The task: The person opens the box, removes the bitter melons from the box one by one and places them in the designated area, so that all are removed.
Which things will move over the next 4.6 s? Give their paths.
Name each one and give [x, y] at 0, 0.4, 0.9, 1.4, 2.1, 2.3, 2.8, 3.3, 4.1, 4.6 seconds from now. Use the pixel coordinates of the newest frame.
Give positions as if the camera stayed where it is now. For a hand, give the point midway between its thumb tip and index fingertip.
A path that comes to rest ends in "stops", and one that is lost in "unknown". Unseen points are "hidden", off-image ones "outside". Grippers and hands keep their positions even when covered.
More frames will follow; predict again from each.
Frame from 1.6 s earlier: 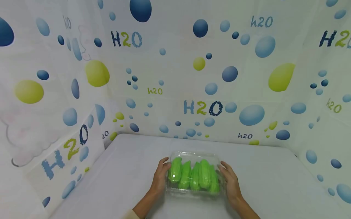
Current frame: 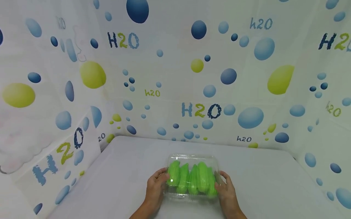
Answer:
left hand: [165, 171] [168, 173] [169, 178] [169, 183] [168, 185] [168, 186] [168, 185] [168, 180] [162, 161] [166, 158]
right hand: [212, 175] [211, 176] [210, 179] [210, 181] [210, 186] [211, 189] [210, 185] [212, 173] [215, 159] [214, 148]

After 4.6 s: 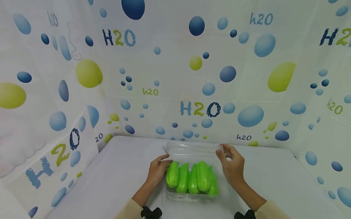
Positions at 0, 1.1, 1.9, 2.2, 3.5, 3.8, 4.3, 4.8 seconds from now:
green bitter melon: [203, 176] [203, 176] [203, 176] [203, 176] [203, 176] [203, 176] [195, 183] [195, 183]
right hand: [214, 148] [212, 149] [211, 155] [212, 157] [214, 155] [205, 157] [190, 165] [185, 170]

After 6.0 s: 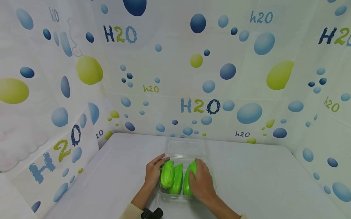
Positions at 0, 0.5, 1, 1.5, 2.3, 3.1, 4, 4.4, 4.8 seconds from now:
green bitter melon: [197, 174] [197, 173] [199, 171] [203, 169] [209, 168] [218, 166] [225, 173] [224, 174] [224, 176]
right hand: [189, 164] [192, 162] [194, 161] [192, 160] [201, 161] [211, 158] [217, 164] stops

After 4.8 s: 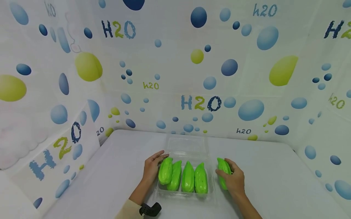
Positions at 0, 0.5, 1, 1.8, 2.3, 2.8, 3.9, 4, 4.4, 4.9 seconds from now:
green bitter melon: [224, 173] [222, 175] [221, 175] [217, 176] stops
right hand: [217, 163] [216, 164] [215, 164] [215, 165] [214, 165] [214, 163] [203, 159] [200, 158] [183, 155] [165, 158]

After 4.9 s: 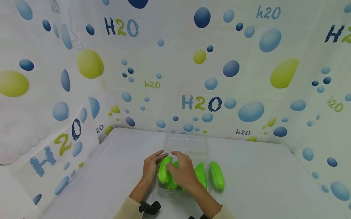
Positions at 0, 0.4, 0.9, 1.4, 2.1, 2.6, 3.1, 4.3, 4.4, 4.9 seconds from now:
green bitter melon: [165, 170] [165, 170] [165, 171] [166, 171] [168, 169] [174, 169] [178, 167] [186, 162] [187, 162] [195, 162]
right hand: [165, 157] [156, 160] [157, 163] [159, 163] [161, 160] [167, 161] [170, 160] [180, 156] [181, 155] [189, 156]

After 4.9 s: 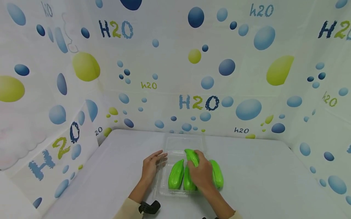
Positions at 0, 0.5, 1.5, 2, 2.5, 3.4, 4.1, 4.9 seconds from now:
green bitter melon: [194, 161] [203, 159] [221, 159] [227, 160] [229, 164] [226, 170] stops
right hand: [187, 155] [197, 153] [215, 152] [222, 155] [223, 158] [222, 163] [225, 164] [224, 162]

